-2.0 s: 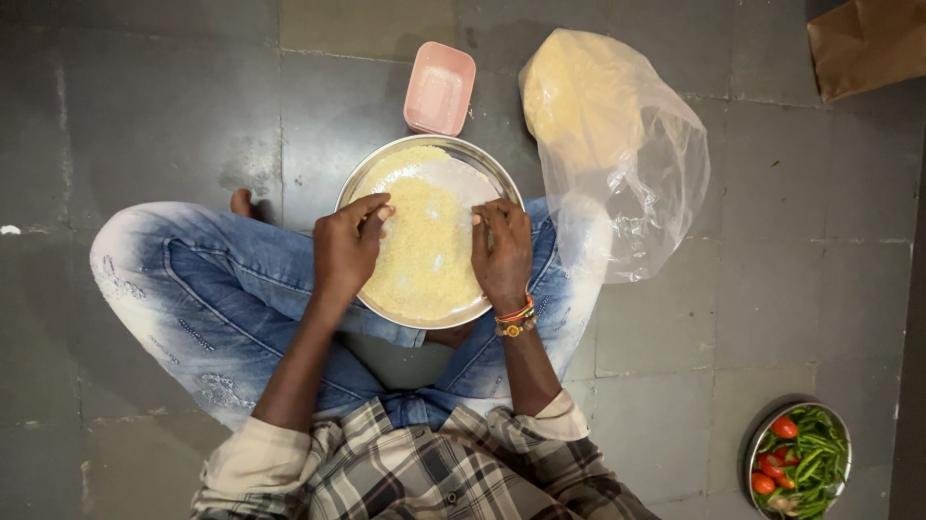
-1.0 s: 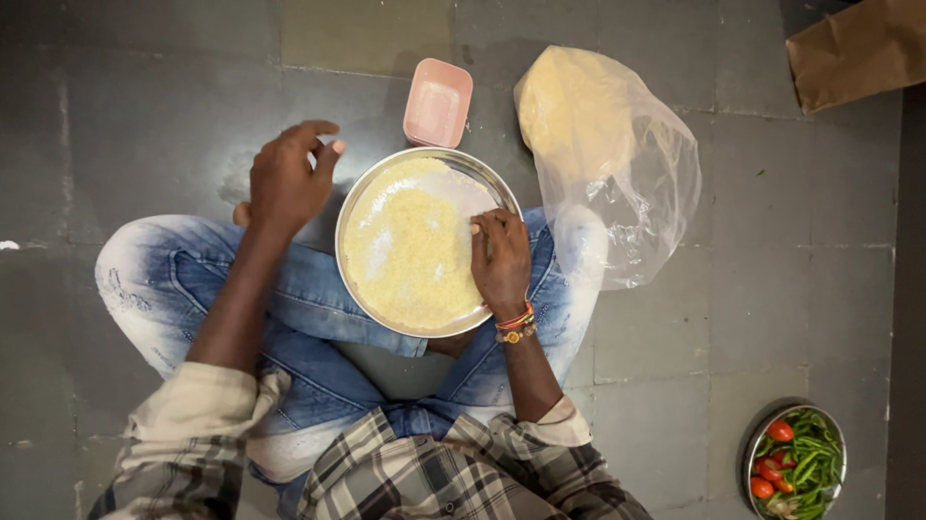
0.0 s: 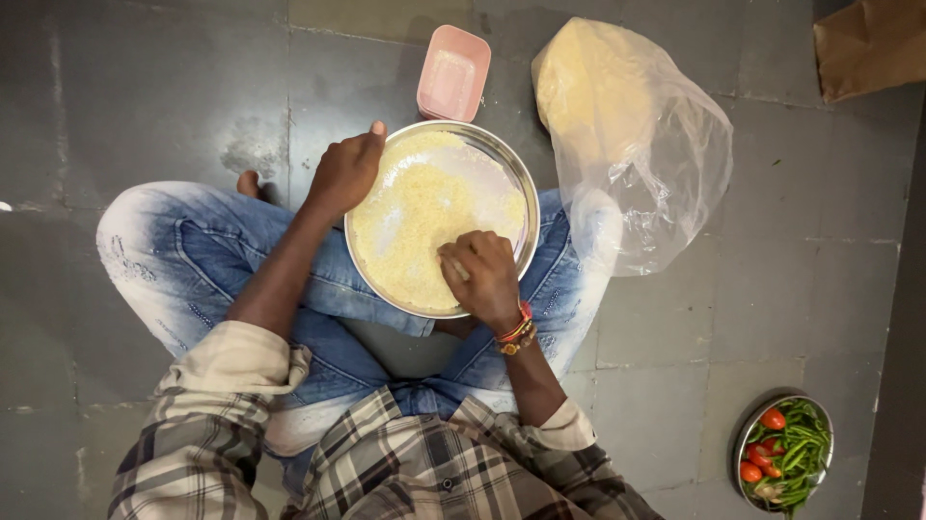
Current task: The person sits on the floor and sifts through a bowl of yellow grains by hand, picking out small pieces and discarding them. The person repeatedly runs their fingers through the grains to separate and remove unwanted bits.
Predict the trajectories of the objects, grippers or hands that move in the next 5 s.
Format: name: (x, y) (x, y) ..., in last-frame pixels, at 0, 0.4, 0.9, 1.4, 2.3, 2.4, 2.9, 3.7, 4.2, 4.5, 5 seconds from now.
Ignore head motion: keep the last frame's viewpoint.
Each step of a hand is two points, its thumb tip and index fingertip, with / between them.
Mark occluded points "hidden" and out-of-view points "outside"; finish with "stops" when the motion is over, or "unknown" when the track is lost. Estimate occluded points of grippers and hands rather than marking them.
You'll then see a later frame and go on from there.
right hand: (443, 261)/(444, 251) (428, 259)/(430, 249) (464, 236)/(461, 236) (465, 234)/(456, 229) (480, 211)/(478, 194) (474, 217)/(471, 200) (453, 260)/(464, 235) (459, 195)/(457, 184) (401, 237)/(395, 206) (453, 200)/(451, 178) (457, 213)/(457, 202)

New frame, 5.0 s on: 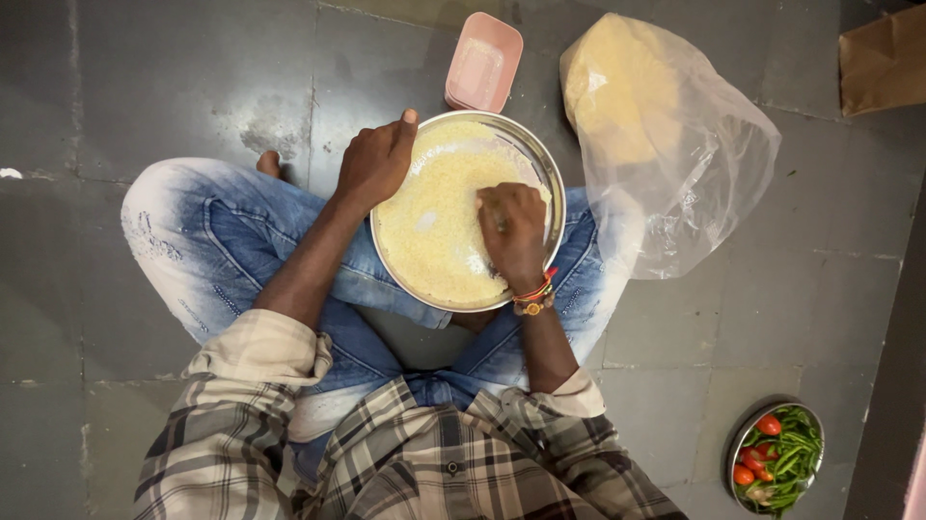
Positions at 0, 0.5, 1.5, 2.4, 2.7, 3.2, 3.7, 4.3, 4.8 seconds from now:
left hand: (412, 112)/(410, 147) (412, 114)/(413, 147) (413, 115)/(412, 147) (414, 115)/(414, 149) (414, 114)/(414, 147) (415, 117)/(417, 146) (415, 118)/(416, 145) (419, 120)/(417, 141) (442, 158)/(440, 124)
right hand: (479, 205)/(481, 194) (485, 209)/(485, 196) (469, 206)/(471, 197) (480, 210)/(470, 204) (478, 214)/(470, 205) (473, 215)/(467, 211) (472, 214)/(467, 214) (476, 213)/(466, 208) (471, 191)/(459, 186)

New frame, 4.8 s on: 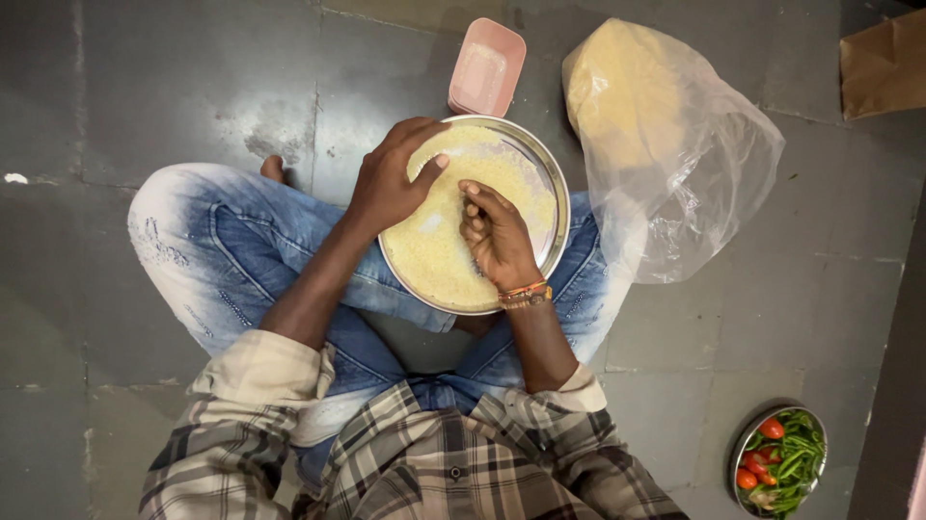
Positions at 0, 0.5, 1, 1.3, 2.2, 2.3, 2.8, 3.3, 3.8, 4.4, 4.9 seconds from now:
left hand: (444, 159)/(443, 124) (448, 178)/(454, 164) (447, 171)/(445, 165) (441, 160)/(438, 153) (437, 158)/(443, 152) (436, 156)/(445, 151) (439, 160)/(445, 144) (434, 151)/(440, 128) (434, 134)/(433, 121) (420, 122)/(429, 118) (421, 123)/(428, 118)
right hand: (473, 191)/(461, 186) (462, 179)/(452, 179) (467, 176)/(459, 174) (477, 184)/(477, 173) (466, 162)/(467, 153) (485, 145)/(486, 139) (529, 62)/(531, 55) (502, 186)/(506, 168) (500, 216)/(496, 202) (458, 236)/(458, 221) (442, 233)/(444, 216)

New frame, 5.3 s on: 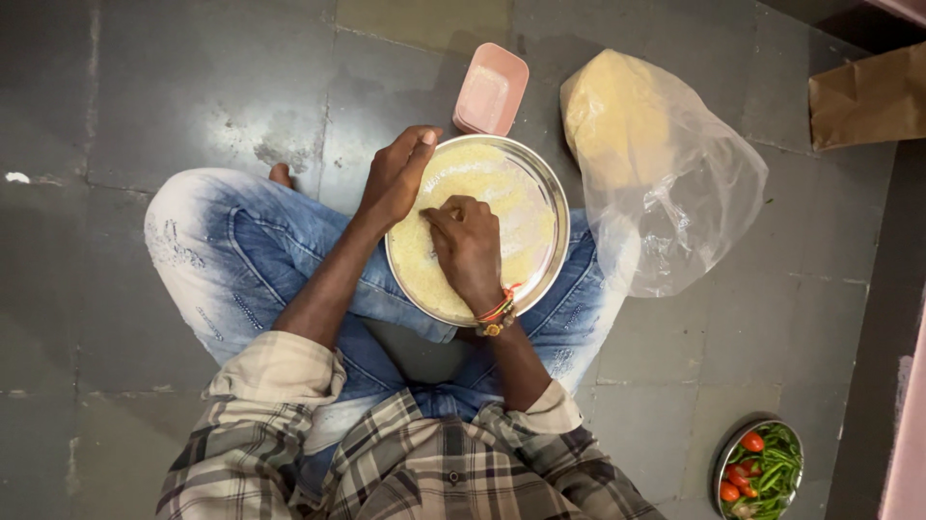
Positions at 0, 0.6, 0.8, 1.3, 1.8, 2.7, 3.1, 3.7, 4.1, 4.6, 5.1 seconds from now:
right hand: (431, 227)/(426, 212) (462, 224)/(454, 220) (471, 224)/(457, 218) (472, 226)/(455, 219) (461, 228)/(468, 220) (483, 230)/(470, 224) (484, 215)/(484, 214) (533, 98)/(536, 99) (496, 205)/(507, 191) (486, 254)/(491, 236) (446, 280)/(441, 258)

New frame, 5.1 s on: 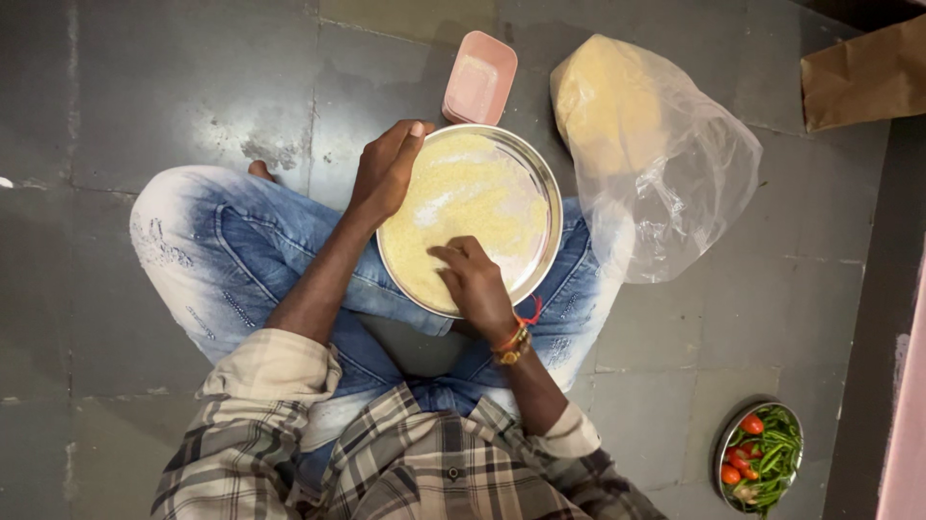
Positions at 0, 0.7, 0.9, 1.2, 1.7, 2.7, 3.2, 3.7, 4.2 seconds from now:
right hand: (439, 272)/(433, 250) (515, 226)/(514, 212) (490, 243)/(490, 228) (426, 252)/(429, 237) (431, 248)/(427, 234) (472, 236)/(466, 238) (475, 237)/(462, 231) (465, 244)/(458, 234) (463, 246)/(454, 243)

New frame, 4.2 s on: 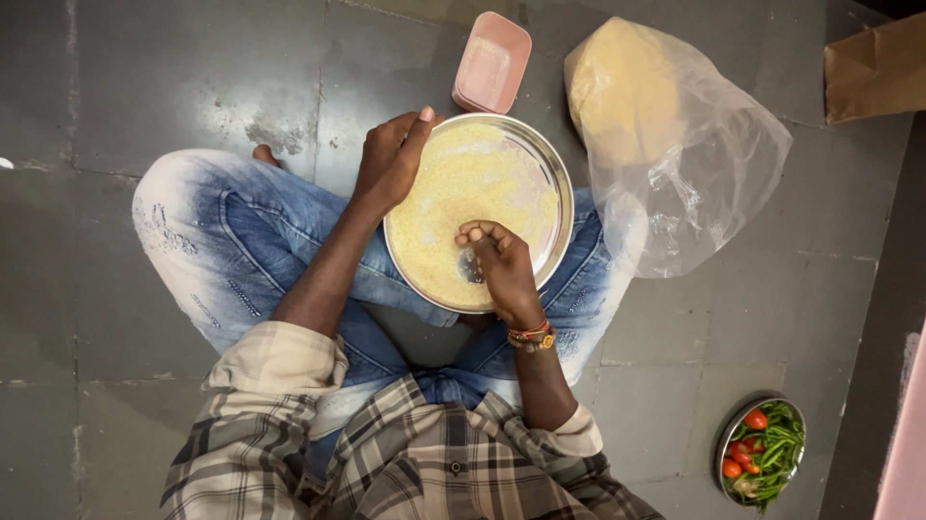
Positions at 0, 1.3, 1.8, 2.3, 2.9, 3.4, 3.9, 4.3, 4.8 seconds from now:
left hand: (429, 110)/(441, 128) (433, 112)/(442, 128) (432, 111)/(439, 127) (432, 111)/(438, 124) (440, 124)/(440, 119) (463, 210)/(459, 194) (457, 217)/(454, 207) (457, 214)/(451, 208) (452, 203)/(452, 202)
right hand: (472, 235)/(462, 232) (530, 103)/(532, 120) (533, 110)/(535, 128) (440, 244)/(444, 233) (518, 226)/(516, 214) stops

